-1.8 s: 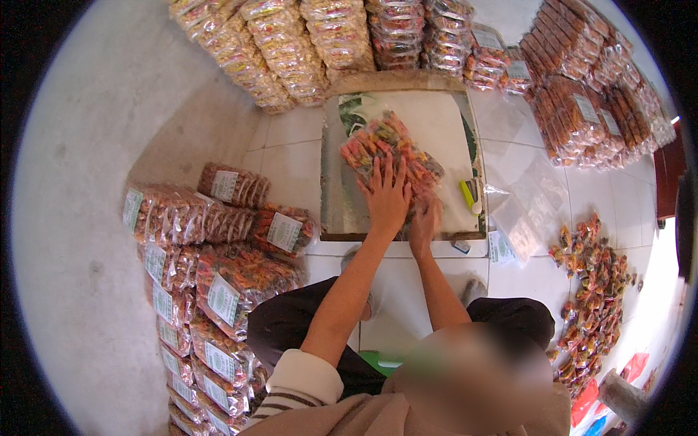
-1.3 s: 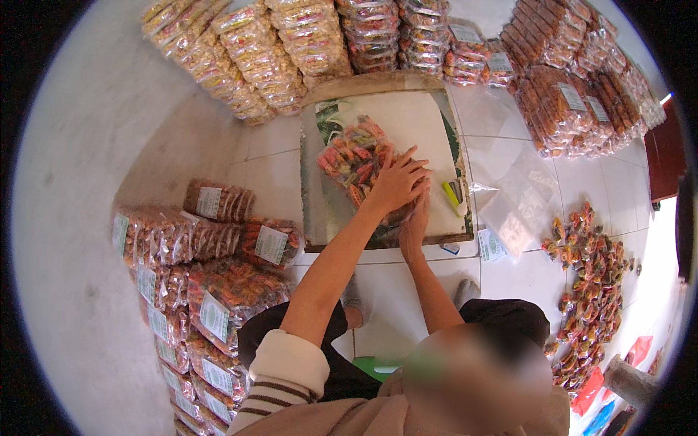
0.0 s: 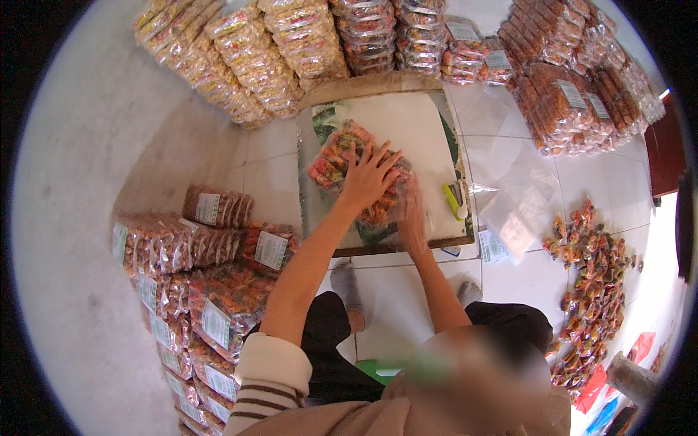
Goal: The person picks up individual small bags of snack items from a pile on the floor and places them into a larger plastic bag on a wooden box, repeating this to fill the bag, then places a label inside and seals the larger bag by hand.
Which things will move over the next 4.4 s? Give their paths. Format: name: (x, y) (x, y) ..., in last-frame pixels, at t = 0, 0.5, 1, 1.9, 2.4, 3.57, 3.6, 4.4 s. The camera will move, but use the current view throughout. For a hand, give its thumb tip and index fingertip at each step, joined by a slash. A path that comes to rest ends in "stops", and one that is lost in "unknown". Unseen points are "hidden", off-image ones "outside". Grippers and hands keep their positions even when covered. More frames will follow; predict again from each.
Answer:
large clear plastic bag of snack packets: (360, 174) (360, 176) (362, 179) (363, 171) (369, 164) stops
left hand: (398, 172)/(397, 149) (411, 183)/(414, 165) (382, 173)/(387, 156) (364, 189)/(330, 188) (369, 186)/(338, 180) (510, 217)/(501, 195) (515, 223)/(508, 202) (481, 244)/(480, 230)
right hand: (403, 198)/(415, 175) (399, 196)/(410, 172) (394, 216)/(396, 205) (378, 223)/(380, 218) (377, 208)/(379, 203) (537, 224)/(537, 221) (536, 230)/(536, 227) (483, 257)/(486, 265)

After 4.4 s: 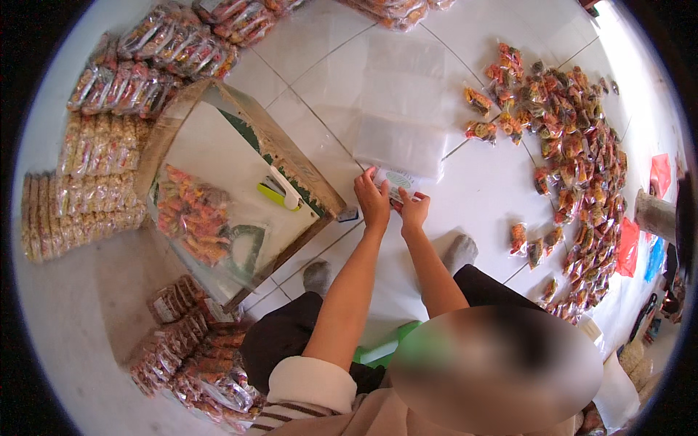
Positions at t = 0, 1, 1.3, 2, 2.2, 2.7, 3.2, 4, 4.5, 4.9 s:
large clear plastic bag of snack packets: (196, 218) (196, 218) (196, 218) (196, 218) (196, 218) (203, 204) (210, 215) (218, 201) stops
white and green paper label: (397, 183) (331, 111) (233, 255) (178, 239) (202, 207) (312, 240) (265, 238) (258, 235) (250, 222) (241, 231)
left hand: (386, 181)/(373, 168) (278, 162)/(272, 149) (188, 275)/(177, 257) (159, 291)/(141, 274) (217, 268)/(174, 247) (278, 257)/(237, 231) (271, 276)/(246, 255) (246, 254)/(219, 236) (248, 250)/(217, 234) (214, 239)/(197, 235)
right hand: (402, 189)/(414, 193) (399, 103)/(400, 77) (255, 234)/(250, 185) (191, 230)/(202, 224) (228, 214)/(239, 214) (328, 250)/(329, 249) (283, 248)/(280, 243) (276, 244)/(276, 240) (273, 234)/(274, 215) (288, 259)/(263, 248)

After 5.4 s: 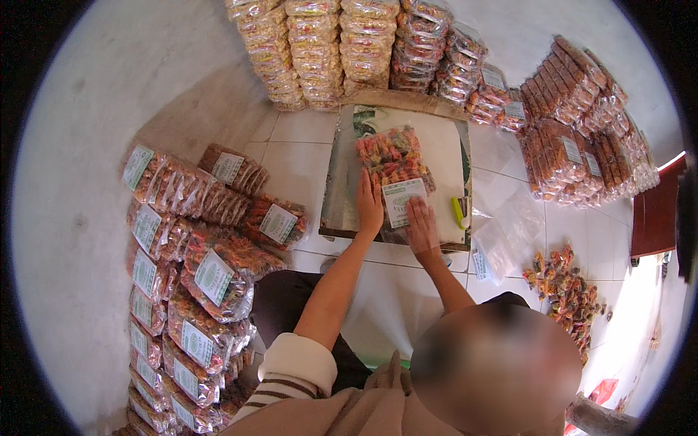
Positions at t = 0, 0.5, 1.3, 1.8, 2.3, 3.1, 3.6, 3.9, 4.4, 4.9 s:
white and green paper label: (406, 202) (402, 188) (404, 193) (403, 186) (401, 180) (404, 173) (404, 175) (399, 163) (394, 169) (394, 169)
left hand: (379, 183)/(365, 168) (381, 184)/(366, 168) (379, 181)/(366, 163) (395, 176)/(389, 154) (397, 181)/(385, 156) (409, 175)/(399, 148) (405, 172)/(395, 147) (441, 178)/(432, 162) (557, 261)/(560, 256) (547, 279)/(545, 276)
right hand: (409, 226)/(410, 202) (393, 210)/(404, 183) (400, 224)/(404, 196) (399, 220)/(396, 189) (397, 213)/(403, 184) (412, 207)/(407, 182) (432, 232)/(423, 215) (475, 243)/(476, 236) (555, 271)/(558, 261) (552, 306)/(550, 301)

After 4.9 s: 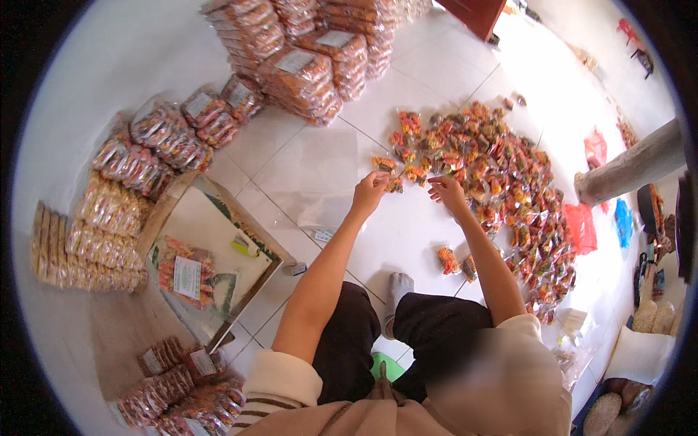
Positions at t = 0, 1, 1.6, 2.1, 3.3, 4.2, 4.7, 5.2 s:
large clear plastic bag of snack packets: (187, 275) (187, 275) (187, 275) (187, 275) (194, 269) (201, 274) (192, 285) (210, 283)
small packets of colorful snacks: (386, 171) (377, 165) (189, 277) (175, 299) (232, 282) (230, 294) hidden hidden
left hand: (390, 179)/(389, 177) (381, 171)/(371, 160) (194, 291)/(169, 293) (175, 315)/(170, 324) (233, 297)/(222, 284) (222, 323)/(218, 327) (123, 310)/(122, 314) (209, 312)/(189, 300)
right hand: (433, 184)/(429, 181) (388, 169)/(387, 163) (212, 250)/(211, 230) (181, 292)/(185, 282) (243, 281)/(243, 276) (245, 266)/(253, 261) (146, 239)/(157, 229) (151, 261)/(163, 248)

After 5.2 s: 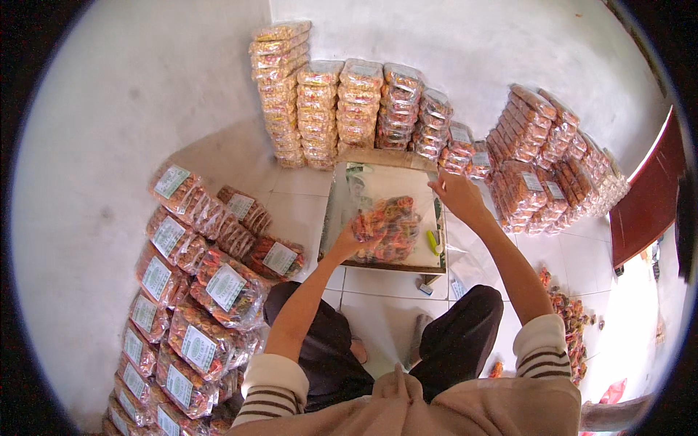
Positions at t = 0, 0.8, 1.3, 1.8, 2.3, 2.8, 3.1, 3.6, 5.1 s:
left hand: (369, 240)/(358, 218) (378, 243)/(364, 215) (378, 242)/(362, 212) (374, 244)/(360, 213) (369, 243)/(361, 220) (370, 239)/(365, 217) (374, 240)/(365, 209) (376, 213)/(367, 195) (385, 220)/(373, 207)
right hand: (427, 178)/(437, 183) (386, 204)/(386, 203) (380, 207)/(386, 207) (376, 214)/(379, 210) (387, 213)/(383, 205) (394, 201)/(391, 187) (431, 210)/(443, 177) (397, 217)/(404, 197) (400, 228)/(415, 204)

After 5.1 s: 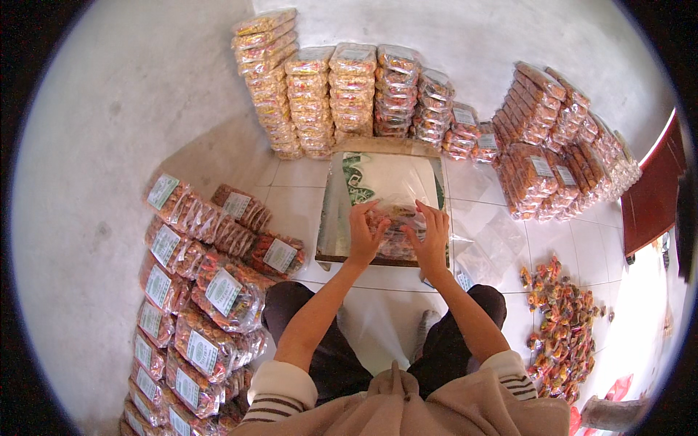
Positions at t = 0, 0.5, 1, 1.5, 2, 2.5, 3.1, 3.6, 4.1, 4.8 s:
left hand: (390, 220)/(378, 206) (394, 219)/(389, 216) (396, 217)/(392, 214) (403, 225)/(397, 216) (408, 221)/(394, 192) (406, 217)/(400, 213) (396, 223)/(378, 206) (399, 224)/(378, 198) (396, 221)/(390, 211) (400, 215)/(391, 210)
right hand: (406, 228)/(421, 203) (411, 222)/(418, 210) (417, 222)/(426, 210) (417, 222)/(419, 210) (411, 226)/(414, 217) (409, 220)/(413, 203) (411, 209)/(416, 205) (410, 214)/(411, 209) (418, 215)/(418, 206) (407, 209)/(409, 199)

